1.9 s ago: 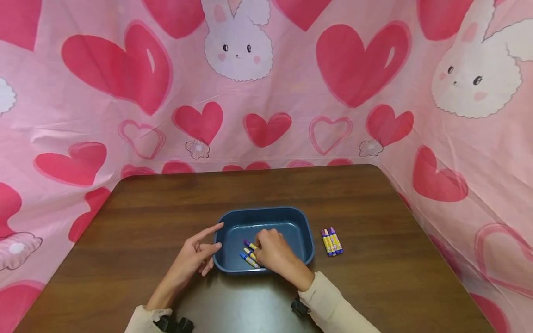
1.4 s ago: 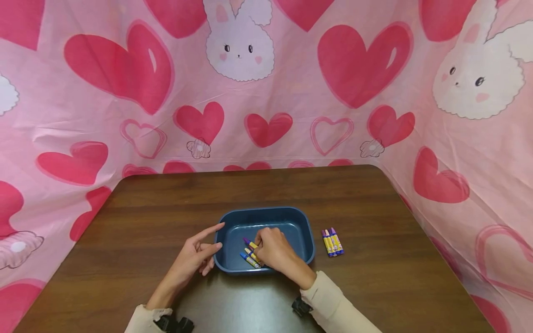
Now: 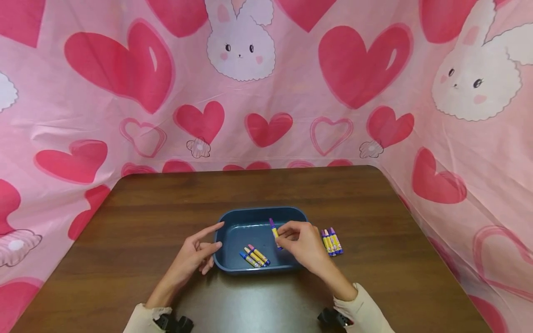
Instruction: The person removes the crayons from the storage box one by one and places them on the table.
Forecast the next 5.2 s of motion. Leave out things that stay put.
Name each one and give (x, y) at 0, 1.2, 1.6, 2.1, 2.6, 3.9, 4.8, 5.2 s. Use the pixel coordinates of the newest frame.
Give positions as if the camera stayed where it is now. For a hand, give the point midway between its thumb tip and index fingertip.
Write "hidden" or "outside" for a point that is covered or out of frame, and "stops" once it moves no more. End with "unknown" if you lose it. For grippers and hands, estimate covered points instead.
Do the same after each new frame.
purple crayon: (276, 233) (342, 236) (340, 240) (338, 242) (336, 242) hidden (334, 242) (334, 242)
right hand: (276, 240) (344, 240) (345, 243) (343, 246) (340, 246) (304, 225) (257, 251) (254, 260)

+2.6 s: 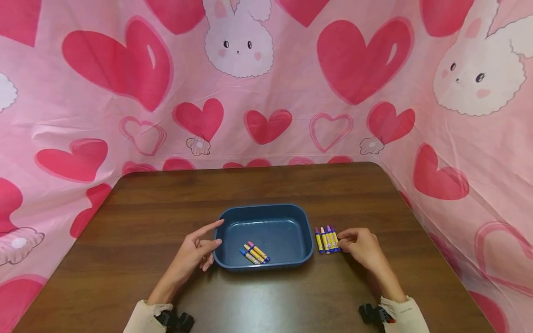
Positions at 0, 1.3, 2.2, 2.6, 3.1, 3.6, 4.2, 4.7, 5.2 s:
pink crayon: (259, 252) (259, 252) (259, 252) (256, 252) (255, 252) (253, 244) (255, 237) (269, 234) (293, 231)
right hand: (340, 243) (303, 223) (256, 248) (253, 258) (255, 257) (255, 248) (254, 242) (270, 238) (293, 236)

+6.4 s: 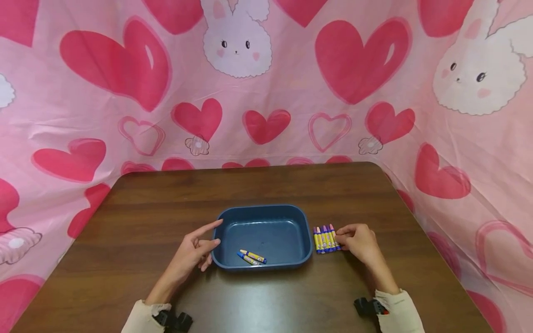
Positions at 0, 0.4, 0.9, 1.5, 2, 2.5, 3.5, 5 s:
peach crayon: (254, 256) (254, 256) (254, 256) (254, 256) (254, 256) (254, 256) (252, 256) (249, 238)
right hand: (337, 240) (338, 241) (338, 238) (328, 225) (290, 222) (261, 237) (254, 257) (250, 243)

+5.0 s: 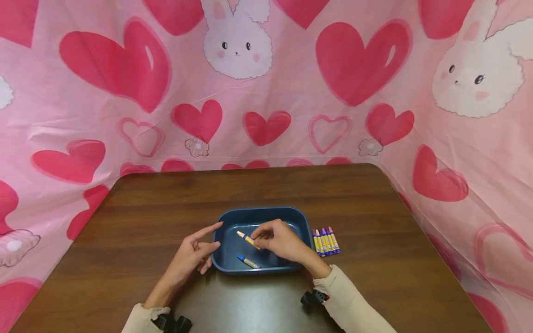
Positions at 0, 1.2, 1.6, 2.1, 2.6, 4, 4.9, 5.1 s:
peach crayon: (249, 240) (296, 226) (320, 226) (341, 234) (340, 239) stops
right hand: (251, 245) (298, 230) (323, 230) (344, 236) (343, 241) (339, 233) (278, 235) (263, 244)

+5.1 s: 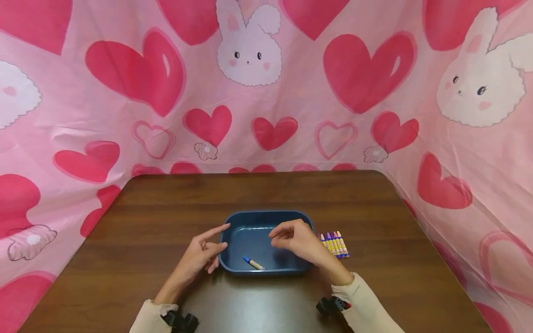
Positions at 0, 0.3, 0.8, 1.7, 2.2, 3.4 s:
blue crayon: (254, 264) (254, 264) (254, 262) (253, 251) (252, 240) (346, 228)
right hand: (270, 244) (256, 258) (257, 267) (255, 255) (253, 246) (347, 234)

